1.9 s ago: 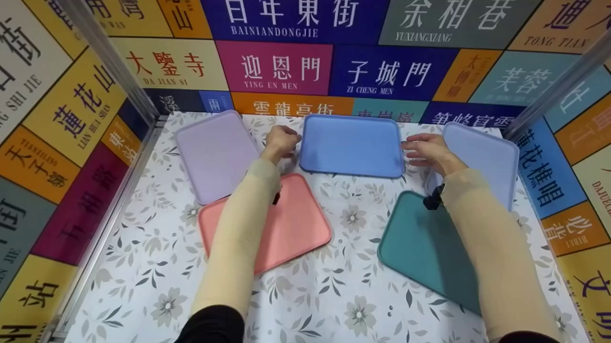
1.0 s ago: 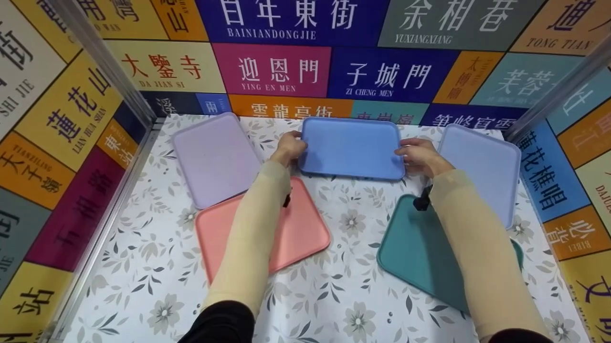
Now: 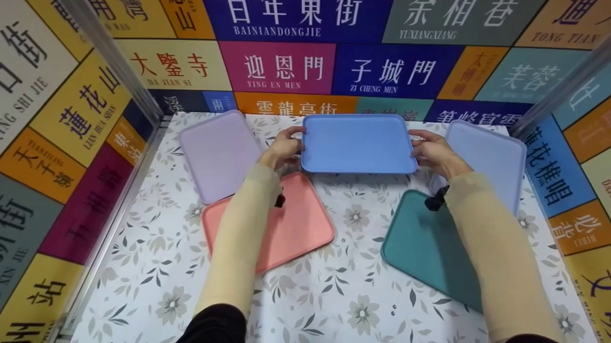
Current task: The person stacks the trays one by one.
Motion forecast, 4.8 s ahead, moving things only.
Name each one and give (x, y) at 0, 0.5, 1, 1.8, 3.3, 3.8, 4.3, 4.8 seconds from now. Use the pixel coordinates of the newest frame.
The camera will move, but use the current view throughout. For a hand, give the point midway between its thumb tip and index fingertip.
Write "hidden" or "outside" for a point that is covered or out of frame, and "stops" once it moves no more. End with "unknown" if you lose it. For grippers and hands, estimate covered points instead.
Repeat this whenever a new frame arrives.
blue tray: (358, 144) (356, 136) (361, 134) (367, 134) (347, 159) (351, 154) stops
left hand: (311, 134) (310, 134) (314, 133) (320, 133) (322, 133) (322, 137) (323, 143) (322, 146)
right hand: (415, 139) (421, 137) (398, 149) (388, 153) (396, 155) (398, 145) (395, 145) (394, 149)

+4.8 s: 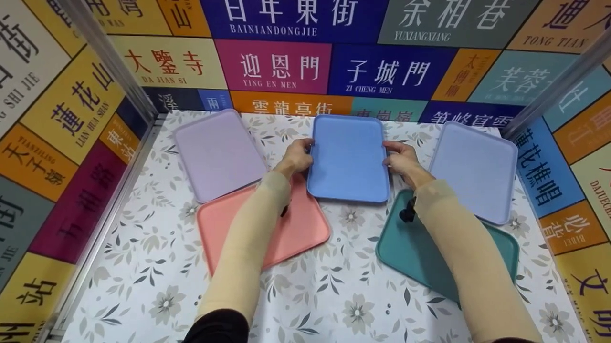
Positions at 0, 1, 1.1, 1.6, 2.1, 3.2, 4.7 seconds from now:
left hand: (317, 145) (324, 147) (324, 147) (322, 147) (295, 151) (228, 197) (210, 204)
right hand: (389, 149) (395, 148) (395, 148) (391, 148) (372, 151) (328, 199) (325, 207)

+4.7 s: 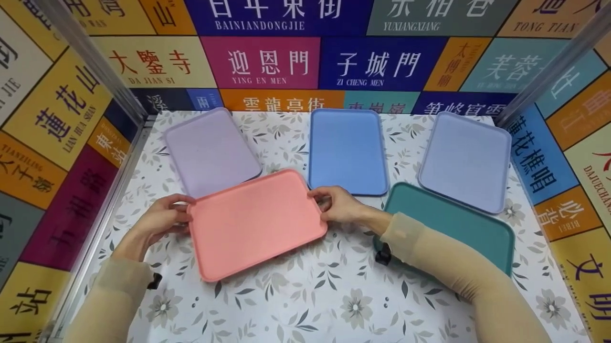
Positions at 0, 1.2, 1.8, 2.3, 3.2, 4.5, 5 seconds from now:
pink tray: (257, 224) (259, 165) (268, 138) (273, 140) (280, 146) (315, 142) (342, 143)
left hand: (203, 205) (205, 154) (215, 151) (222, 151) (240, 140) (284, 135) (310, 137)
right hand: (320, 203) (329, 150) (316, 145) (308, 148) (325, 146) (359, 137) (381, 138)

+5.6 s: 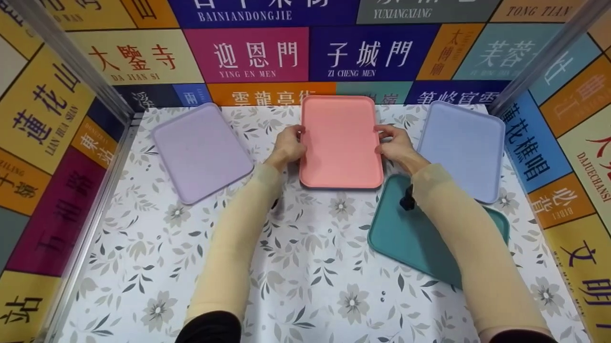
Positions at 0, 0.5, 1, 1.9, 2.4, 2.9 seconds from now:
left hand: (311, 134) (312, 138) (315, 141) (359, 155) (377, 182) (385, 198)
right hand: (381, 135) (382, 137) (382, 142) (424, 163) (458, 187) (497, 209)

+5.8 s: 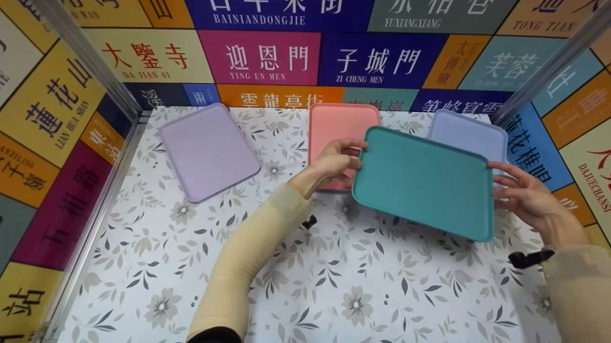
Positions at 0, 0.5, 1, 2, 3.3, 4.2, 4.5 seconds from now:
teal green tray: (425, 182) (397, 148) (387, 131) (382, 132) (357, 142) (348, 145) (347, 145)
left hand: (371, 152) (345, 137) (341, 134) (332, 135) (322, 127) (318, 136) (318, 137)
right hand: (493, 173) (475, 154) (432, 151) (418, 146) (402, 134) (390, 138) (389, 137)

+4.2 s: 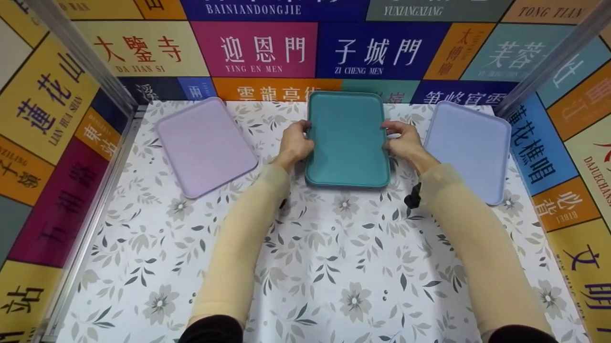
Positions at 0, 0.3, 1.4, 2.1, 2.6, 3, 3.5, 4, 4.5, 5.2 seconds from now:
lilac tray: (206, 147) (206, 147) (206, 147) (206, 147) (206, 147) (206, 147) (206, 147) (208, 150) (208, 146) (234, 138)
left hand: (316, 130) (316, 131) (309, 131) (260, 123) (209, 128) (175, 146) (174, 151) (179, 154) (179, 150) (201, 137)
right hand: (390, 132) (389, 130) (384, 129) (316, 127) (273, 142) (255, 151) (253, 151) (259, 156) (258, 150) (280, 130)

